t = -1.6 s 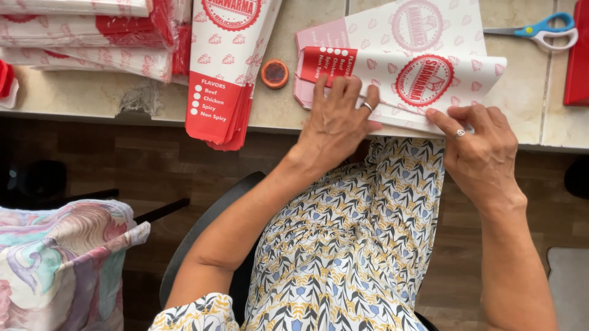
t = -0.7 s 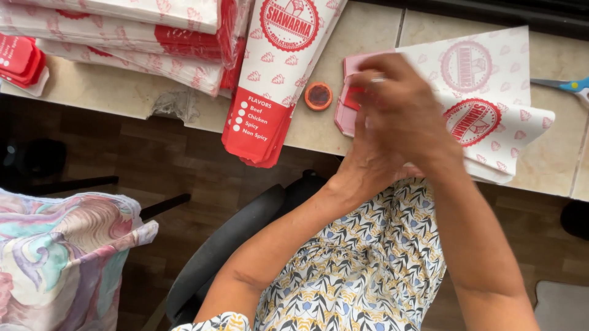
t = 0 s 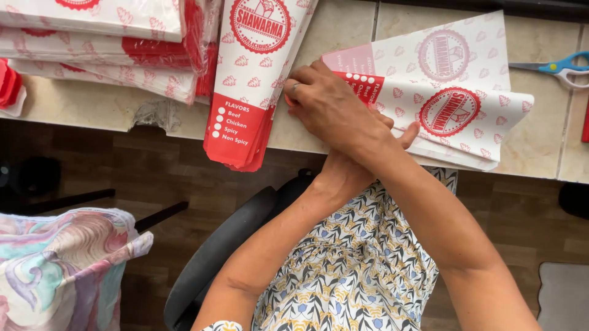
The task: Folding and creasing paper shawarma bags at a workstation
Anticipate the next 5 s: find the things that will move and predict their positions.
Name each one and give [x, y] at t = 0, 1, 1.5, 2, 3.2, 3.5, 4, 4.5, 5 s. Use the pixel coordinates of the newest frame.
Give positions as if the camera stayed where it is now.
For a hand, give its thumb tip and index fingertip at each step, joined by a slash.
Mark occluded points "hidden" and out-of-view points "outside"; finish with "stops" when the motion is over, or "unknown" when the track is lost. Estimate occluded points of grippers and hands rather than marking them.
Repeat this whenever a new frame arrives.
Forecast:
red and white shawarma paper bag: [428, 109] [416, 113] [437, 122] [431, 109] [425, 120] [430, 107] [428, 78] [259, 62] [260, 51]
small round orange creasing tool: [293, 96] [425, 88] [366, 85] [538, 98] [404, 84] [544, 99] [545, 110] [547, 112] [551, 114]
left hand: [374, 105]/[364, 82] [408, 172]/[418, 126] [409, 167]/[424, 128] [416, 169]/[423, 129] [406, 173]/[421, 130] [378, 136]/[424, 121] [376, 82]/[367, 90] [271, 119]/[221, 86] [283, 97]/[233, 80]
right hand: [294, 100]/[295, 100] [420, 97]/[418, 78] [358, 93]/[354, 79] [523, 102]/[538, 85] [393, 93]/[394, 78] [532, 101]/[547, 86] [528, 111]/[547, 98] [529, 111]/[545, 100] [538, 113]/[553, 105]

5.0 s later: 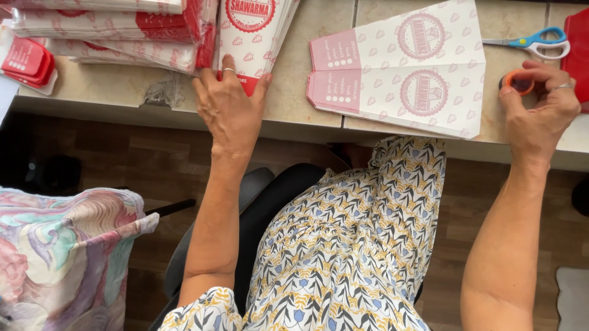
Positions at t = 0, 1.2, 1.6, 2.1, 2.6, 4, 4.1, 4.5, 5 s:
left hand: [269, 75]/[225, 59] [359, 105]/[355, 107] [363, 109]/[354, 110] [362, 114]/[354, 108] [361, 114]/[356, 107] [363, 111]/[353, 108] stops
right hand: [507, 85]/[518, 75] [419, 123]/[425, 120] [425, 119]/[426, 121] [421, 123]/[427, 122] [426, 119]/[426, 120] [417, 118]/[426, 120] [416, 119]/[427, 119] [414, 121]/[428, 119] [419, 113]/[430, 116]

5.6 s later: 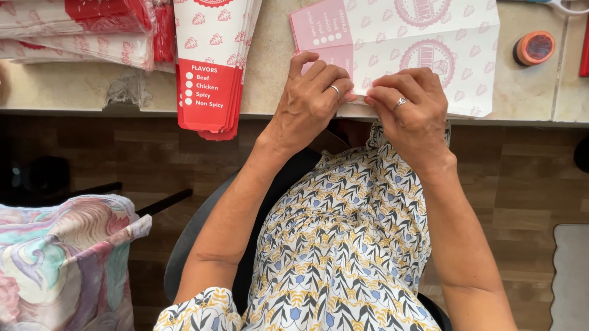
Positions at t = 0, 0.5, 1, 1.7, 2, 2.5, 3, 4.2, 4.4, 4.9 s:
left hand: [359, 87]/[346, 91] [323, 89]/[315, 85] [319, 92]/[310, 81] [313, 77]/[305, 80] [314, 76]/[305, 77] [331, 85]/[331, 82] [322, 104]/[349, 84] [370, 138]/[405, 89] stops
right hand: [365, 89]/[372, 93] [364, 88]/[370, 91] [354, 90]/[359, 92] [357, 86]/[364, 83] [359, 89]/[364, 85] [359, 91]/[369, 86] [403, 84]/[407, 85] [433, 94]/[445, 90] [430, 94]/[441, 87] [445, 98]/[463, 97]

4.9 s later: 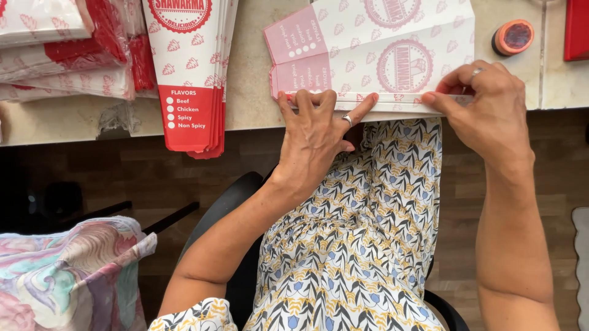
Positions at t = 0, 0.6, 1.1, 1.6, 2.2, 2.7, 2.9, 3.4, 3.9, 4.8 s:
red and white shawarma paper bag: [375, 42] [375, 43] [377, 42] [375, 42] [372, 43] [364, 44] [360, 46] [362, 46] [360, 47] [366, 48]
small round orange creasing tool: [513, 38] [513, 38] [509, 37] [481, 101] [419, 103] [337, 99] [357, 102] [319, 95] [302, 99] [326, 98]
left hand: [351, 147]/[379, 93] [349, 148]/[379, 95] [352, 154]/[377, 94] [351, 155]/[373, 93] [350, 155]/[373, 92] [311, 108]/[319, 97] [309, 107]/[318, 93] [336, 122]/[321, 93] [317, 100]/[312, 92] [329, 105]/[336, 93]
right hand: [423, 98]/[441, 96] [459, 94]/[467, 86] [497, 45]/[509, 44] [463, 105]/[479, 94] [403, 108]/[414, 95] [326, 110]/[330, 89] [345, 114]/[351, 90] [349, 107]/[361, 90] [366, 100]/[366, 99] [368, 103]/[367, 100]

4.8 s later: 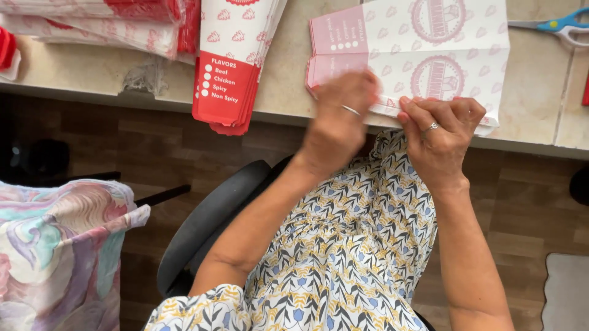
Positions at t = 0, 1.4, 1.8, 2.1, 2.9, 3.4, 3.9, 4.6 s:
red and white shawarma paper bag: [411, 52] [416, 42] [413, 46] [414, 45] [413, 63] [416, 69] stops
small round orange creasing tool: [366, 92] [289, 63] stops
left hand: [367, 100]/[377, 89] [389, 136]/[383, 104] [392, 125]/[382, 88] [392, 124]/[382, 87] [388, 117]/[380, 93] [346, 75]/[343, 85] [347, 71]/[348, 75] [340, 64]/[342, 76]
right hand: [401, 106]/[401, 103] [400, 88]/[405, 93] outside outside [398, 88]/[402, 93] [407, 97]/[407, 97] [464, 107]/[463, 110] [476, 104]/[467, 109]

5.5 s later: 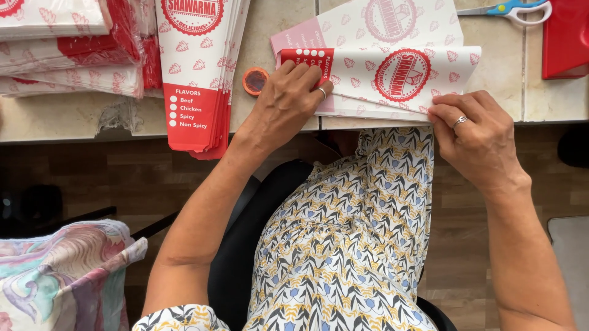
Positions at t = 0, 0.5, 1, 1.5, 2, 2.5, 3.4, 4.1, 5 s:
red and white shawarma paper bag: [380, 74] [380, 74] [379, 74] [379, 73] [366, 76] [373, 75] [371, 73] [368, 69] [375, 74]
small round orange creasing tool: [255, 81] [255, 81] [255, 81] [255, 81] [241, 87] [336, 63] [390, 50] [452, 52] [446, 93]
left hand: [311, 80]/[320, 87] [318, 83]/[321, 87] [333, 95]/[347, 87] [378, 127]/[369, 87] [325, 73]/[338, 44] [331, 122]/[368, 96] [320, 121]/[372, 88] [322, 106]/[370, 85] [327, 109]/[375, 90]
right hand: [433, 107]/[434, 110] [432, 105]/[429, 107] [437, 110]/[414, 107] [411, 128]/[414, 107] [241, 100]/[238, 89] [332, 65]/[329, 62] [381, 58]/[380, 48] [443, 50]/[450, 41] [436, 100]/[442, 87]

